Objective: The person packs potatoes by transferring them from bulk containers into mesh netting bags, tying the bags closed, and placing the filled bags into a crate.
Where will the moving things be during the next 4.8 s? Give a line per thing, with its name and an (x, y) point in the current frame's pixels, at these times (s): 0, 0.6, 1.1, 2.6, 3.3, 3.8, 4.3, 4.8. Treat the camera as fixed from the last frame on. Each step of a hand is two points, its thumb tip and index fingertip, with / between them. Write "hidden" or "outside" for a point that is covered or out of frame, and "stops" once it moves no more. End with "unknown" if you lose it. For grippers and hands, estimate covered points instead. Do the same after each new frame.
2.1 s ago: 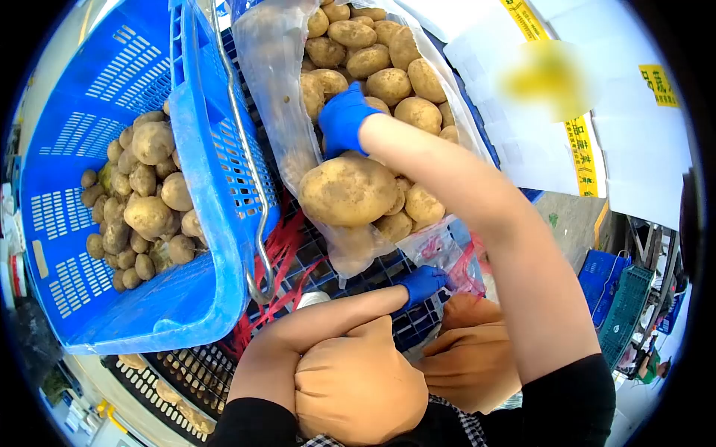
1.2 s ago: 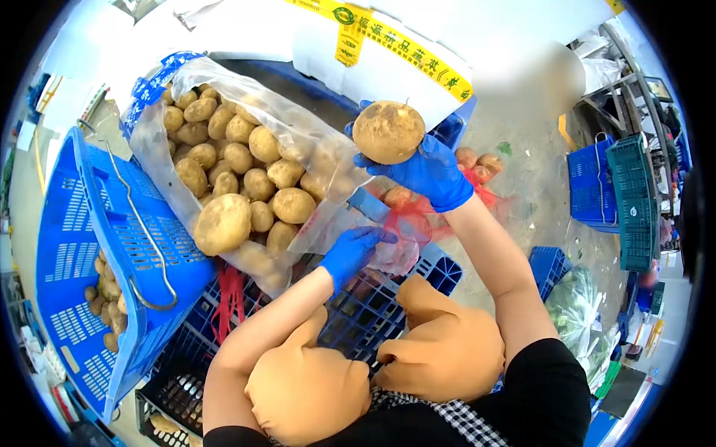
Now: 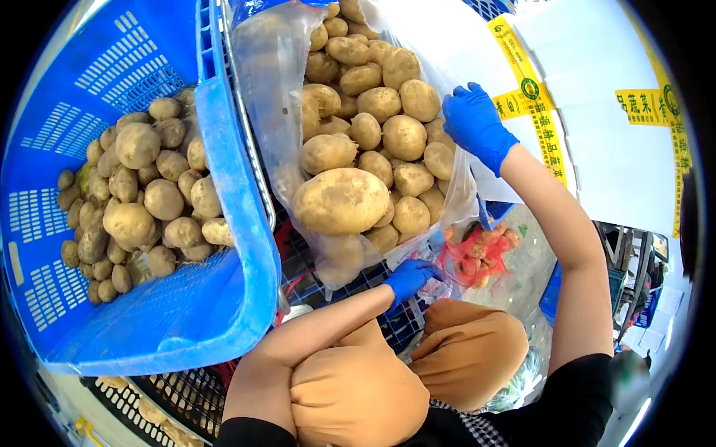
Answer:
oval potato: (420, 99) (421, 102) (531, 156) (551, 309) (508, 264) (548, 279) (555, 273) hidden
red mesh bag: (445, 272) (450, 287) (463, 282) (543, 265) (515, 268) (546, 277) (553, 273) (544, 284)
left hand: (433, 273)/(444, 280) (441, 285)/(449, 289) (448, 280)/(454, 284) (553, 263)/(540, 266) (556, 236)/(549, 236) (577, 219)/(569, 215) (600, 220)/(593, 221) (559, 283)/(561, 278)
right hand: (446, 128)/(449, 102) (424, 115)/(427, 80) (568, 154)/(527, 121) (561, 296)/(554, 284) (516, 263)/(510, 255) (560, 287)/(559, 282) (557, 282)/(558, 278) (557, 281)/(552, 280)

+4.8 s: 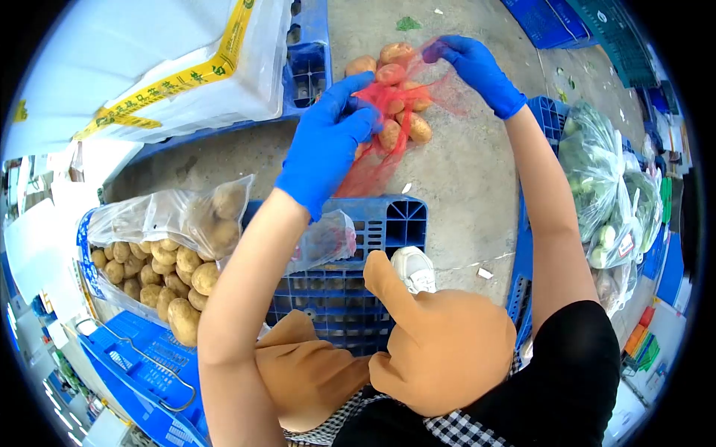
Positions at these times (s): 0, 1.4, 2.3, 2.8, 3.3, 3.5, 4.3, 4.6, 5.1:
red mesh bag: hidden (235, 358) (207, 365) (189, 357) (192, 361) (190, 357) (202, 347) (203, 344) (207, 354)
left hand: (362, 104)/(370, 82) (234, 363)/(235, 361) (186, 364)/(187, 359) (173, 355)/(176, 350) (170, 351)/(170, 351) (183, 362)/(187, 363) (185, 369)/(184, 368) (202, 358)/(203, 353) (197, 361)/(202, 357)
right hand: (437, 50)/(432, 56) (236, 356)/(233, 352) (208, 358)/(210, 351) (164, 343)/(171, 343) (181, 359)/(186, 359) (183, 351)/(191, 351) (199, 317)/(202, 313) (167, 294)/(170, 297) (159, 312)/(153, 298)

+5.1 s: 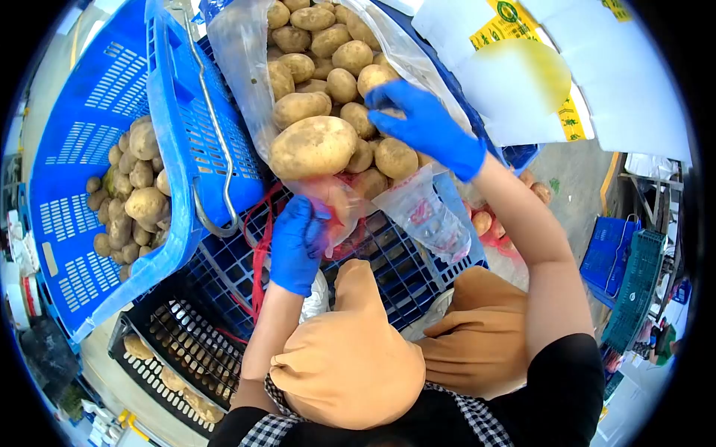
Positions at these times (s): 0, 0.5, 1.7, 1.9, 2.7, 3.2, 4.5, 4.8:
oval potato: (377, 82) (408, 60) (442, 182) (424, 205) (455, 209) (428, 206) hidden (452, 215)
oval potato: hidden hidden hidden hidden hidden hidden (495, 91) (555, 152)
red mesh bag: (336, 210) (364, 206) (443, 213) (425, 232) (471, 228) (437, 221) (443, 218) (481, 238)
left hand: (299, 199)/(313, 204) (341, 190)/(358, 208) (456, 162)/(456, 170) (457, 163)/(455, 167) (437, 157)/(452, 151) (405, 230)/(401, 219) (430, 200)/(444, 217) (485, 195)/(491, 204)
right hand: (373, 117)/(380, 101) (433, 36)/(395, 42) (489, 193)/(464, 170) (478, 213)/(445, 187) (501, 262)/(502, 248) (519, 240)/(515, 235) (524, 79)/(474, 64) (574, 185)/(551, 108)

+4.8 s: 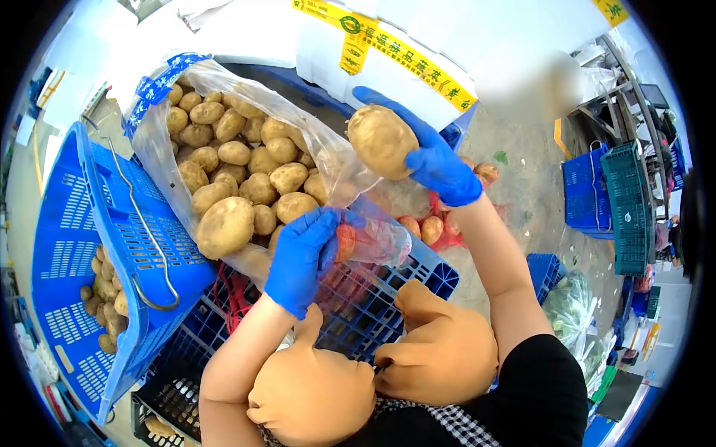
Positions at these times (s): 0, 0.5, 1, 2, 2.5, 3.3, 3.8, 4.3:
oval potato: (343, 241) (372, 248) (367, 257) hidden hidden hidden hidden hidden
oval potato: (383, 141) (477, 129) (381, 227) (519, 219) (484, 204) (446, 190) (434, 203) hidden
red mesh bag: (349, 255) (375, 247) (363, 260) (528, 207) (533, 162) (435, 208) (433, 213) (468, 245)
large bunch of red mesh potato bags: (464, 207) (464, 207) (464, 207) (464, 207) (464, 207) (464, 207) (464, 207) (482, 184)
left hand: (332, 217)/(351, 221) (361, 191)/(383, 190) (358, 176)/(372, 172) (591, 126)/(591, 119) (461, 181)/(467, 225) (442, 172)/(446, 195) (427, 208)/(435, 216) (478, 204)/(471, 215)
right hand: (410, 162)/(371, 101) (536, 129)/(456, 90) (393, 229)/(361, 206) (533, 195)/(528, 169) (534, 172)/(521, 165) (464, 183)/(487, 172) (492, 218)/(506, 201) (475, 242)/(469, 243)

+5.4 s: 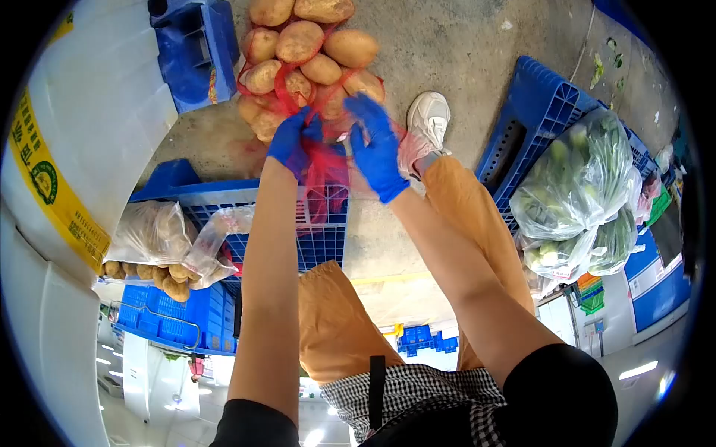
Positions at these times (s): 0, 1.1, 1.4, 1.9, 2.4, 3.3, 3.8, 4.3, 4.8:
large bunch of red mesh potato bags: (300, 76) (297, 140) (288, 297) (318, 304) (340, 302) hidden hidden hidden hidden
small bunch of red mesh potato bags: hidden hidden (317, 76) (315, 89) (306, 66) hidden hidden hidden hidden
left hand: (306, 107)/(314, 115) (254, 311)/(258, 314) outside/(301, 446) (333, 386)/(339, 386) (357, 383)/(362, 382) unknown
right hand: (357, 129)/(353, 103) (391, 166)/(383, 161) (361, 167)/(359, 153) (292, 135)/(293, 131) (255, 97)/(264, 97) unknown

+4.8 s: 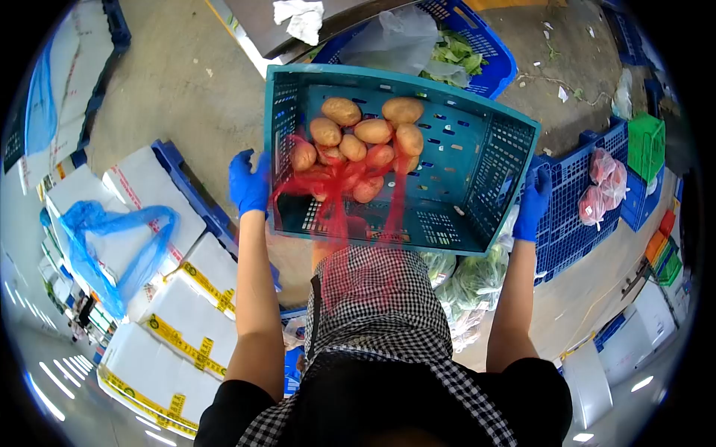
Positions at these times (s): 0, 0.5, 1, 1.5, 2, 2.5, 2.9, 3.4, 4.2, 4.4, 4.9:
large bunch of red mesh potato bags: (336, 151) (326, 178) (295, 283) (315, 272) (305, 292) (305, 292) hidden hidden hidden hidden hidden
small bunch of red mesh potato bags: (403, 134) (359, 165) (265, 269) (286, 260) (289, 294) hidden hidden hidden hidden hidden hidden
teal plastic crate: (394, 160) (364, 172) (294, 259) (306, 253) (289, 247) stops
red mesh bag: hidden hidden hidden hidden hidden hidden hidden (302, 344) (286, 360) (287, 360) (280, 358)
left hand: (264, 154)/(259, 155) (267, 210)/(265, 206) (304, 313)/(306, 311) (320, 299)/(324, 299) (318, 313)/(317, 309) (379, 357)/(386, 354) (324, 356)/(328, 354) (298, 346)/(298, 345) (285, 361)/(284, 360) (287, 361)/(285, 360) (278, 362)/(279, 358)
right hand: (526, 172)/(526, 165) (509, 168)/(508, 179) (256, 224)/(258, 220) (266, 220)/(267, 217) (280, 298)/(278, 294) (290, 342)/(292, 338) (296, 354)/(296, 352) (286, 356)/(289, 355) (286, 362)/(291, 358) (281, 360)/(284, 358) (274, 359)/(278, 356)

